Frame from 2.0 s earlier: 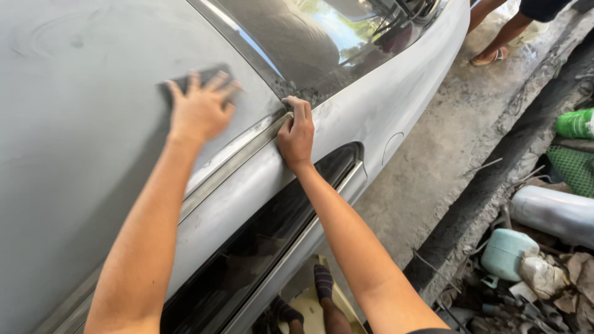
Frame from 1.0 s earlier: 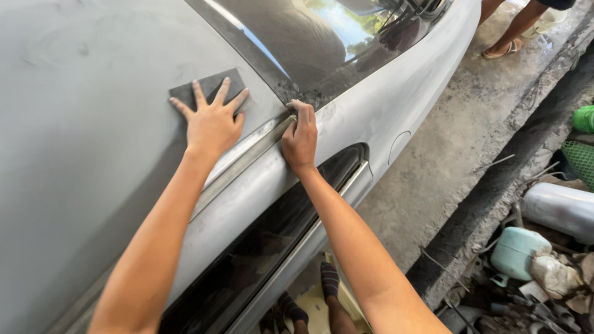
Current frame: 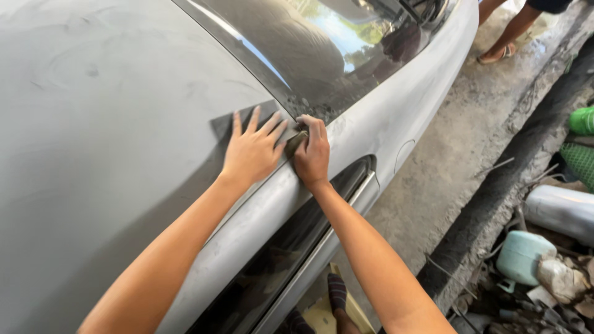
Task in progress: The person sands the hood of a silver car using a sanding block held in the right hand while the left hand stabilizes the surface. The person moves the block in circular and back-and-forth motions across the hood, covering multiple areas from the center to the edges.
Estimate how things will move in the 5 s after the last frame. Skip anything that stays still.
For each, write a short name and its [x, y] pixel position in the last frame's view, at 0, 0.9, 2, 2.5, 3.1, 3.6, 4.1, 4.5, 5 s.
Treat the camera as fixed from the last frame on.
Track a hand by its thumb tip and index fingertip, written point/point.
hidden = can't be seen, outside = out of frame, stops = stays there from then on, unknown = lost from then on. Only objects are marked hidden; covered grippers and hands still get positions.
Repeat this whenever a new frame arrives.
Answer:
dark gray sandpaper sheet: [247, 124] [256, 130] [206, 117] [206, 136] [237, 139] [251, 120] [238, 117] [241, 133] [230, 138]
left hand: [277, 139]/[277, 114] [272, 145]/[279, 120] [244, 135]/[253, 113] [238, 149]/[245, 122] [266, 154]/[266, 127] [273, 140]/[275, 116] [273, 127]/[271, 107] [272, 155]/[276, 129] [257, 157]/[263, 129]
right hand: [307, 134]/[300, 113] [309, 140]/[302, 118] [311, 143]/[303, 119] [308, 138]/[301, 118] [307, 136]/[297, 117] [303, 132]/[295, 119] [303, 138]/[296, 127] stops

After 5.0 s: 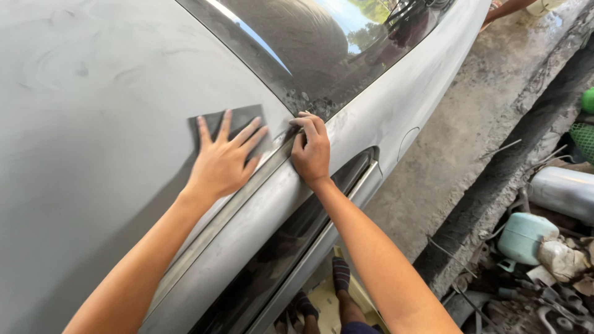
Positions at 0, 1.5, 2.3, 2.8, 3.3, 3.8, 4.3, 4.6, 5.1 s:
dark gray sandpaper sheet: [229, 132] [223, 103] [126, 138] [107, 174] [131, 210] [139, 219] [159, 196] [82, 188] [69, 181]
left hand: [257, 151]/[262, 121] [265, 131]/[269, 107] [179, 130]/[167, 104] [155, 165]/[141, 140] [185, 207]/[164, 177] [186, 217]/[169, 191] [202, 199]/[190, 171] [131, 180]/[116, 155] [121, 172]/[106, 147]
right hand: [303, 135]/[295, 122] [311, 129]/[302, 108] [298, 117]/[291, 114] [246, 151]/[243, 142] [253, 153]/[251, 146] [250, 150]/[249, 142] [226, 178]/[229, 171] [236, 173]/[241, 170] [244, 176]/[250, 175]

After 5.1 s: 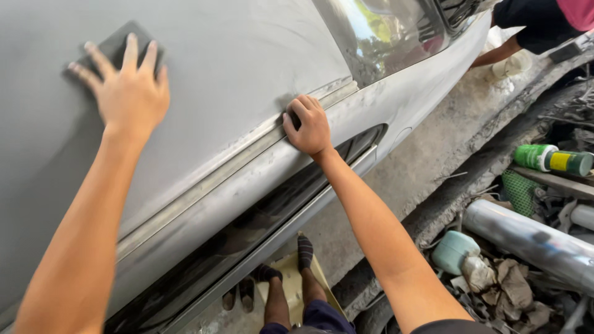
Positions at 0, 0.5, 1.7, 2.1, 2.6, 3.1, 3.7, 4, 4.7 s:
dark gray sandpaper sheet: [115, 63] [89, 86] [237, 88] [227, 88] [210, 93] [200, 69] [270, 62] [223, 75] [222, 66]
left hand: [172, 72]/[161, 43] [143, 98]/[129, 64] [257, 119]/[266, 91] [254, 117]/[261, 89] [232, 128]/[241, 98] [228, 106]/[235, 72] [279, 93]/[293, 74] [240, 110]/[251, 83] [241, 100]/[251, 70]

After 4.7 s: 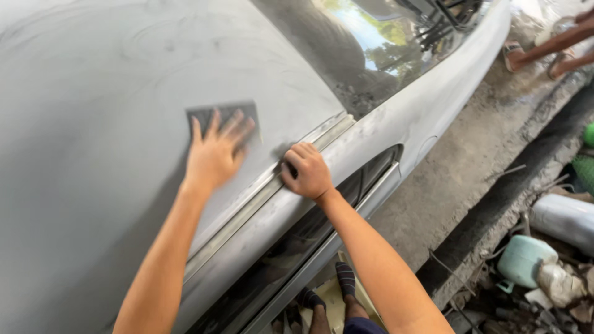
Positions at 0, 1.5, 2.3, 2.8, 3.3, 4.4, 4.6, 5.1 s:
dark gray sandpaper sheet: [223, 126] [202, 167] [230, 174] [179, 183] [156, 143] [197, 178] [129, 172] [128, 191]
left hand: [245, 152]/[250, 124] [239, 171]/[226, 154] [234, 205]/[228, 171] [189, 250]/[173, 234] [178, 260]/[151, 241] [173, 269]/[164, 259] [175, 261]/[171, 256] [147, 292]/[138, 279]
right hand: [284, 165]/[290, 163] [265, 166]/[256, 142] [251, 191]/[215, 173] [204, 196]/[169, 189] [173, 172]/[149, 157] [206, 203]/[178, 188] [145, 197]/[113, 184] [137, 214]/[105, 200]

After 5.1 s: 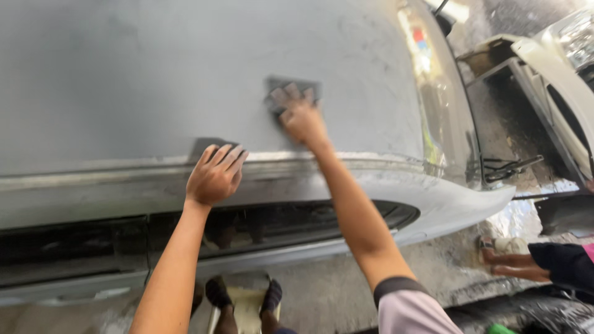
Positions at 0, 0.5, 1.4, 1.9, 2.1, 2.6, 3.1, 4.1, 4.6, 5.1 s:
dark gray sandpaper sheet: [293, 97] [311, 87] [277, 73] [292, 82] [257, 127] [235, 123] [233, 114] [241, 95] [249, 89] [253, 75]
left hand: [240, 165]/[244, 151] [240, 173]/[236, 173] [230, 166]/[226, 168] [230, 172]/[230, 164] [231, 175]/[230, 168] [231, 176]/[229, 171] [230, 176]/[227, 172] [235, 171]/[234, 165] stops
right hand: [282, 115]/[273, 89] [297, 109]/[287, 85] [265, 90]/[262, 65] [274, 106]/[270, 80] [255, 148]/[245, 123] [230, 150]/[217, 127] [233, 146]/[221, 123] [239, 125]/[233, 100] [252, 114]/[240, 88] [247, 99]/[240, 76]

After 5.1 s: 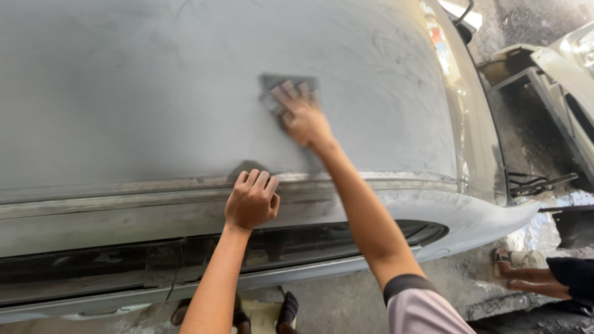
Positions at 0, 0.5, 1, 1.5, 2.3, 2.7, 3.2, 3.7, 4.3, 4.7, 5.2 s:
dark gray sandpaper sheet: [290, 93] [312, 109] [357, 124] [365, 137] [283, 138] [284, 142] [249, 159] [230, 149] [265, 129] [271, 153] [277, 134]
left hand: [272, 190]/[270, 185] [270, 188]/[269, 183] [266, 187]/[265, 181] [265, 187]/[265, 182] [256, 180]/[262, 170] [281, 166]/[299, 143] [259, 183]/[275, 157] [259, 177]/[265, 145] [283, 158]/[294, 132] [282, 181]/[289, 157] [295, 152]/[298, 129]
right hand: [283, 116]/[276, 93] [294, 136]/[295, 113] [329, 140]/[330, 119] [338, 140]/[337, 118] [278, 160]/[272, 129] [294, 160]/[287, 148] [319, 152]/[324, 129] [323, 164]/[324, 140] [326, 163]/[324, 141] stops

